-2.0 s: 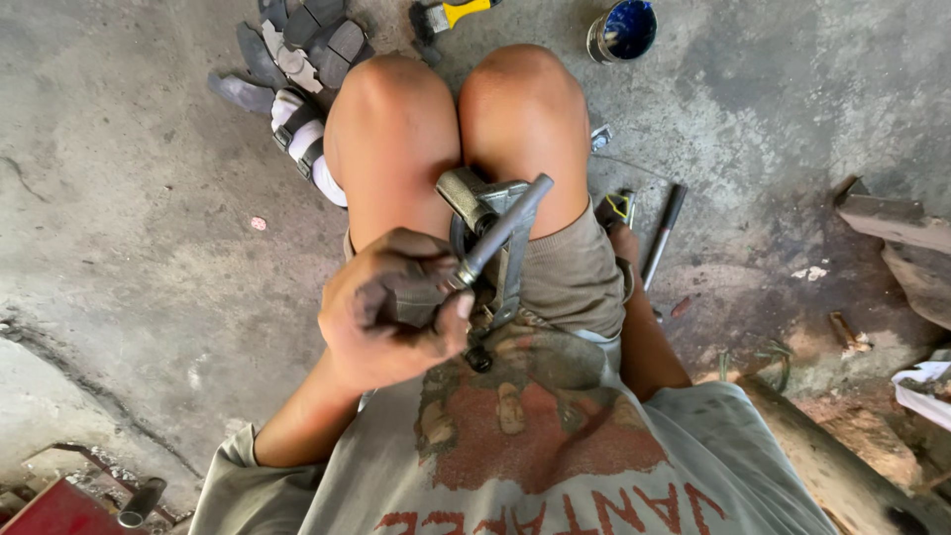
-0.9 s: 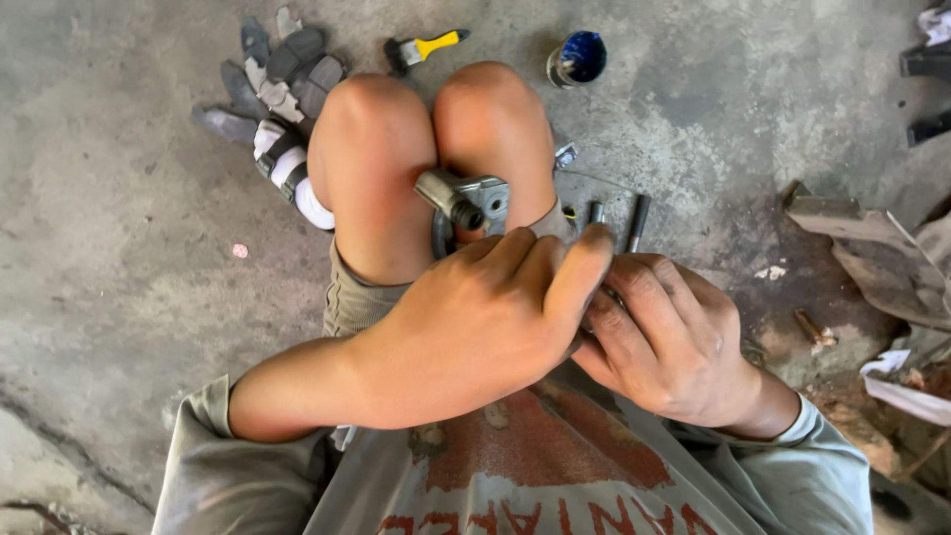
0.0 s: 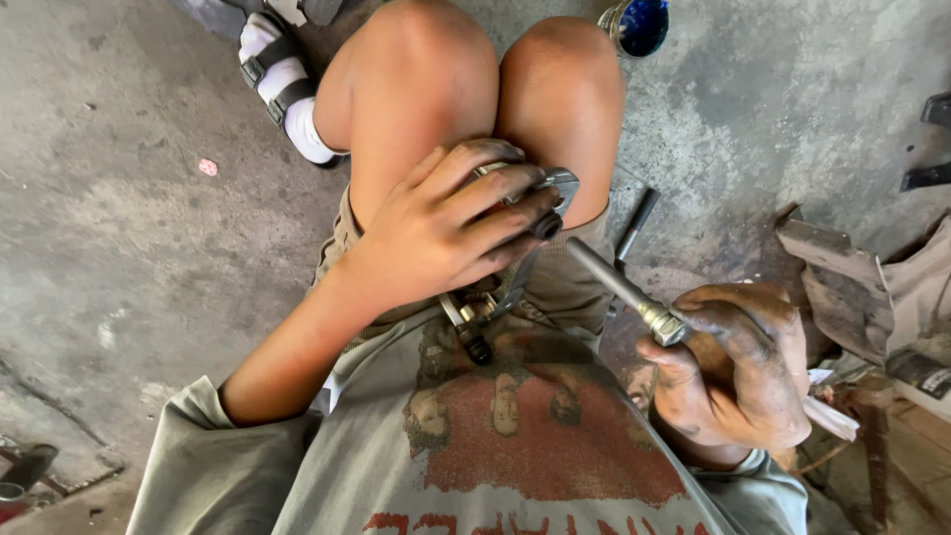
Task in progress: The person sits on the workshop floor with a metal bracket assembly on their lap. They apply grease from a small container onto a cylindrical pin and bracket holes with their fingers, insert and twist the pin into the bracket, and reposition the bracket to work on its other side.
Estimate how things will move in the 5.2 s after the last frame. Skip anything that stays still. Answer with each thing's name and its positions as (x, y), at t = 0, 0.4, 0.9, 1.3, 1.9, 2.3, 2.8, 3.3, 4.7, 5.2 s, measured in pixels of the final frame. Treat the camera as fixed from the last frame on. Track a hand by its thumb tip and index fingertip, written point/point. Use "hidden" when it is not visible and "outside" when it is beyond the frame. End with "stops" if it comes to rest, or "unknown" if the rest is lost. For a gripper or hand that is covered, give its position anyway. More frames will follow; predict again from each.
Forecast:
metal brake caliper bracket: (513, 265) (501, 258) (491, 258) (488, 264) (499, 263) (494, 252) (493, 102) (485, 85) (519, 119) (522, 112)
gray steel guide pin: (624, 290) (593, 260) (580, 237) (578, 243) (579, 224) (577, 204) (569, 182) (562, 162) (541, 139) (527, 122)
left hand: (525, 239)/(547, 196) (508, 226)/(535, 190) (517, 214)/(537, 180) (512, 216)/(539, 182) (519, 218)/(549, 181) (522, 198)/(549, 160) (525, 185)/(543, 139) (507, 168)/(543, 115) (555, 202)/(475, 23) (550, 150)/(494, 10)
right hand: (638, 331)/(690, 301) (607, 302)/(655, 271) (582, 273)/(624, 240) (577, 271)/(618, 231) (575, 248)/(616, 221) (564, 226)/(620, 207) (554, 199)/(603, 172) (549, 177)/(589, 155) (548, 166)/(544, 40) (532, 150)/(549, 62)

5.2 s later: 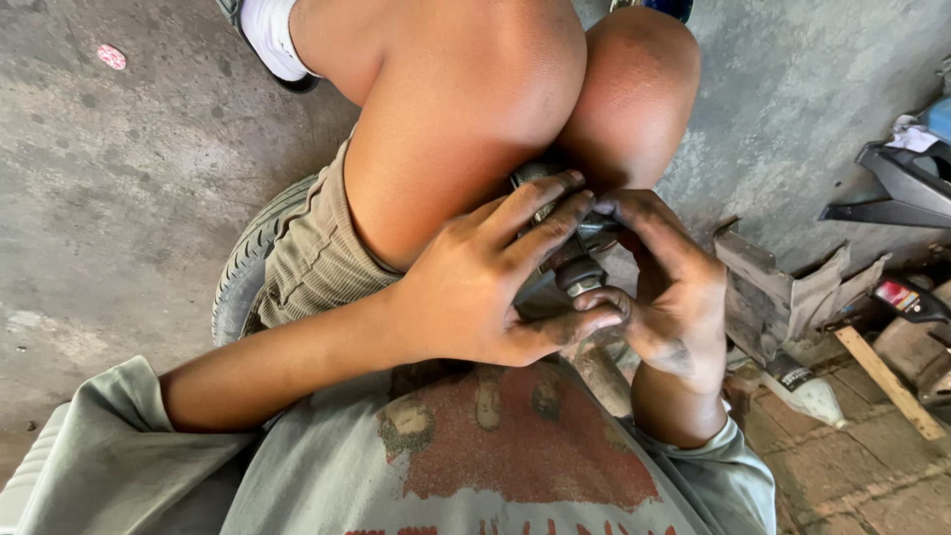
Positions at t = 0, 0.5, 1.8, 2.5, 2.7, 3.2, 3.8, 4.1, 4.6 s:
metal brake caliper bracket: (565, 230) (562, 248) (607, 310) (632, 288) (622, 318) (684, 361) (722, 372) (681, 354) (646, 349)
gray steel guide pin: (584, 282) (595, 293) (544, 272) (406, 228) (435, 254) (502, 311) (524, 199) (510, 204) (516, 193)
brass-colored guide pin: hidden hidden hidden hidden (616, 226) (616, 226) (616, 226) (608, 236) (607, 257)
left hand: (604, 326)/(583, 191) (605, 341)/(577, 204) (565, 338)/(548, 291) (605, 319)/(599, 317) (598, 357)/(591, 356) (649, 393)/(643, 385) (684, 377)/(660, 374) (661, 352)/(632, 350) (629, 341)/(600, 337)
right hand: (580, 300)/(606, 211) (601, 326)/(610, 220) (592, 292)/(597, 260) (650, 226)/(650, 227) (666, 237)/(668, 238) (658, 236)/(666, 238) (626, 250)/(635, 255) (623, 253)/(629, 261) (628, 260)/(627, 279)

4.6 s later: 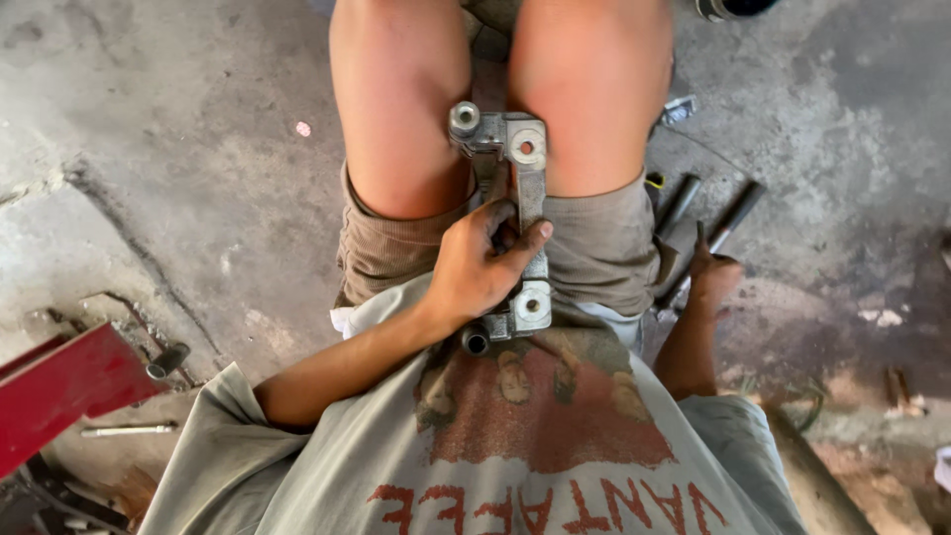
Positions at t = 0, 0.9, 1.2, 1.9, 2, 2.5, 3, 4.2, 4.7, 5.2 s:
metal brake caliper bracket: (528, 215) (454, 211) (478, 219) (496, 218) stops
gray steel guide pin: (465, 116) (375, 100) (405, 101) (421, 98) stops
brass-colored guide pin: (701, 242) (688, 266) (643, 322) (571, 323) (588, 303) (667, 228) (627, 107) (637, 123) (580, 127) (560, 124)
left hand: (542, 230)/(518, 233) (424, 209)/(382, 215) (357, 245)/(350, 239) (408, 303)/(435, 275) (414, 300)/(440, 270) (422, 232)/(413, 209) (583, 143)/(572, 79) (455, 128)/(498, 126) (516, 105)/(536, 84) (578, 59)/(571, 11)
right hand: (696, 224)/(704, 252) (684, 283)/(738, 278) (570, 371)/(592, 340) (536, 326)/(544, 254) (538, 311)/(552, 238) (666, 209)/(665, 177) (651, 137)/(631, 138) (650, 123)/(663, 95) (861, 116)/(831, 60) (721, 48)/(731, 72)

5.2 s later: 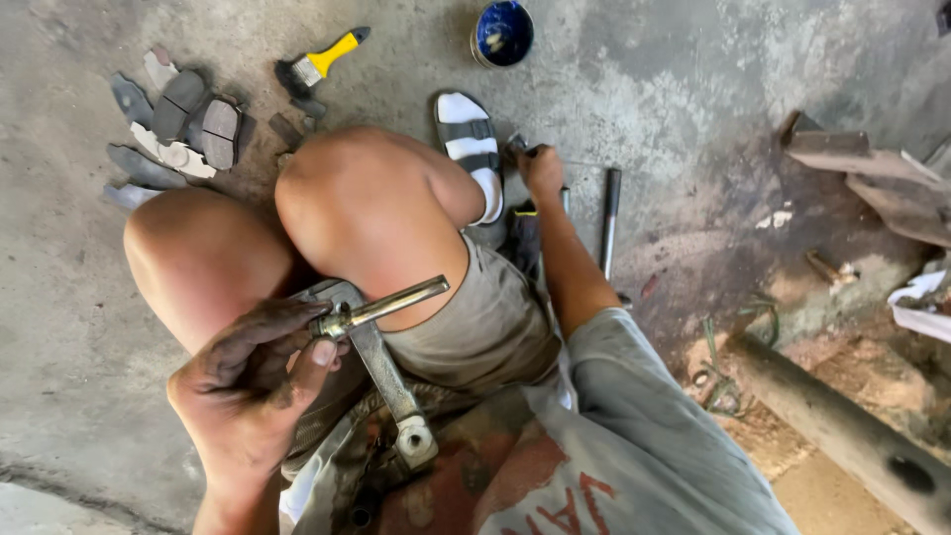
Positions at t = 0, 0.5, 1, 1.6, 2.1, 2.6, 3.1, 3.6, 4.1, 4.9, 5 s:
brass-colored guide pin: (385, 306) (401, 268) (386, 282) (341, 356) (270, 397) (272, 392) (286, 383) (291, 398) (268, 407) (261, 443) (251, 449)
small silver grease sachet: (519, 144) (522, 140) (527, 144) (546, 219) (508, 221) (518, 243) (512, 274) (536, 260) (546, 275) (539, 265) (546, 264)
left hand: (323, 345)/(300, 308) (346, 312)/(326, 278) (332, 326)/(313, 299) (284, 400)/(275, 369) (221, 443)/(213, 419) (223, 437)/(213, 413) (233, 432)/(228, 407) (237, 448)/(229, 418) (224, 455)/(215, 427) (242, 480)/(218, 453) (239, 485)/(207, 460)
right hand: (507, 137)/(527, 148) (507, 117)/(531, 131) (507, 121)/(518, 131) (486, 339)/(482, 290) (363, 434)/(357, 392) (363, 442)/(359, 433) (361, 472)/(330, 449) (392, 455)/(392, 439) (354, 469)/(346, 445) (309, 473)/(322, 451) (303, 479)/(315, 456)

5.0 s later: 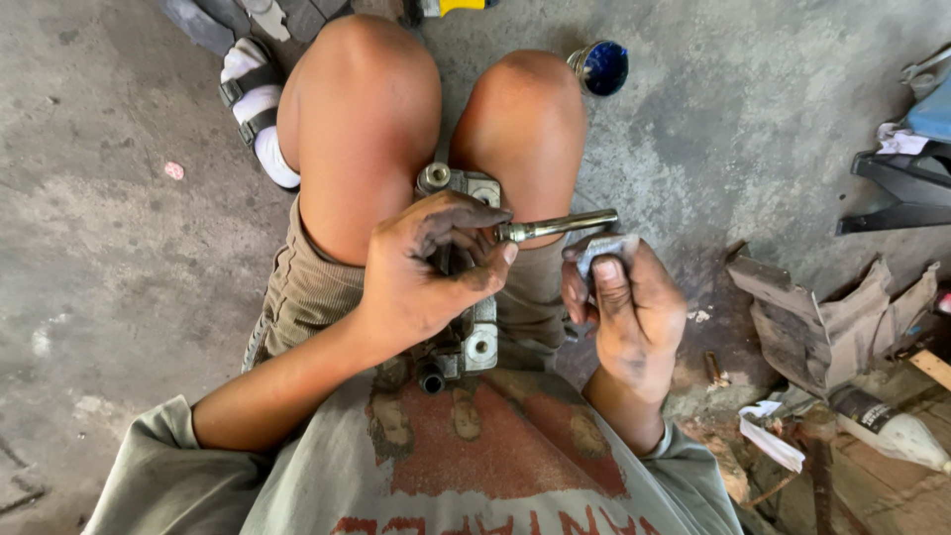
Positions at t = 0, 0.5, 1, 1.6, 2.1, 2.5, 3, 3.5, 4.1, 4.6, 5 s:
brass-colored guide pin: (557, 224) (553, 236) (548, 235) (514, 229) (521, 234) (521, 241) (515, 246) (514, 249) (543, 223) (634, 221) (682, 222)
small silver grease sachet: (606, 251) (595, 240) (593, 234) (634, 240) (621, 257) (599, 247) (580, 241) (586, 244) (641, 192) (589, 199) (589, 199)
left hand: (509, 255)/(501, 221) (515, 272)/(504, 237) (514, 274)/(505, 244) (493, 267)/(477, 241) (491, 273)/(479, 243) (492, 279)/(479, 249) (486, 287)/(473, 255) (483, 286)/(467, 255) (488, 254)/(477, 223) (588, 245)/(587, 215) (628, 247)/(654, 219)
right hand: (606, 258)/(582, 257) (607, 241)/(588, 262) (591, 238)/(583, 259) (608, 253)/(606, 250) (604, 262)/(606, 261) (586, 250)/(588, 260) (565, 238)/(570, 242) (580, 233)/(581, 238) (649, 178)/(645, 181) (660, 180)/(687, 183) (701, 274)/(738, 220)

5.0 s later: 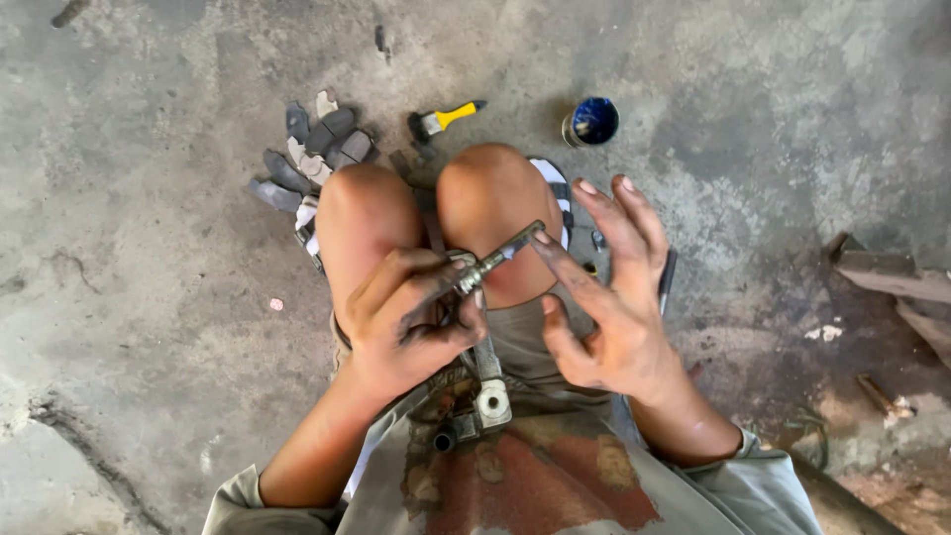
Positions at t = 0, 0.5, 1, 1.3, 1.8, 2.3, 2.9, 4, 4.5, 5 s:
brass-colored guide pin: (499, 257) (434, 270) (439, 264) (441, 271) (455, 291) (453, 348) (433, 211) (440, 222) (455, 222) (450, 249)
left hand: (469, 288)/(455, 263) (414, 304)/(389, 281) (420, 305)/(396, 287) (418, 307)/(398, 287) (423, 335)/(414, 326) (416, 381)/(433, 367) (392, 249)/(394, 237) (402, 262)/(419, 265) (416, 263)/(430, 269) (420, 300)/(407, 281)
right hand: (556, 295)/(542, 242) (466, 299)/(438, 254) (474, 303)/(444, 250) (491, 294)/(455, 254) (515, 307)/(477, 272) (527, 358)/(473, 336) (504, 286)/(523, 224) (493, 251)/(441, 212) (495, 253)/(447, 219) (466, 283)/(442, 235)

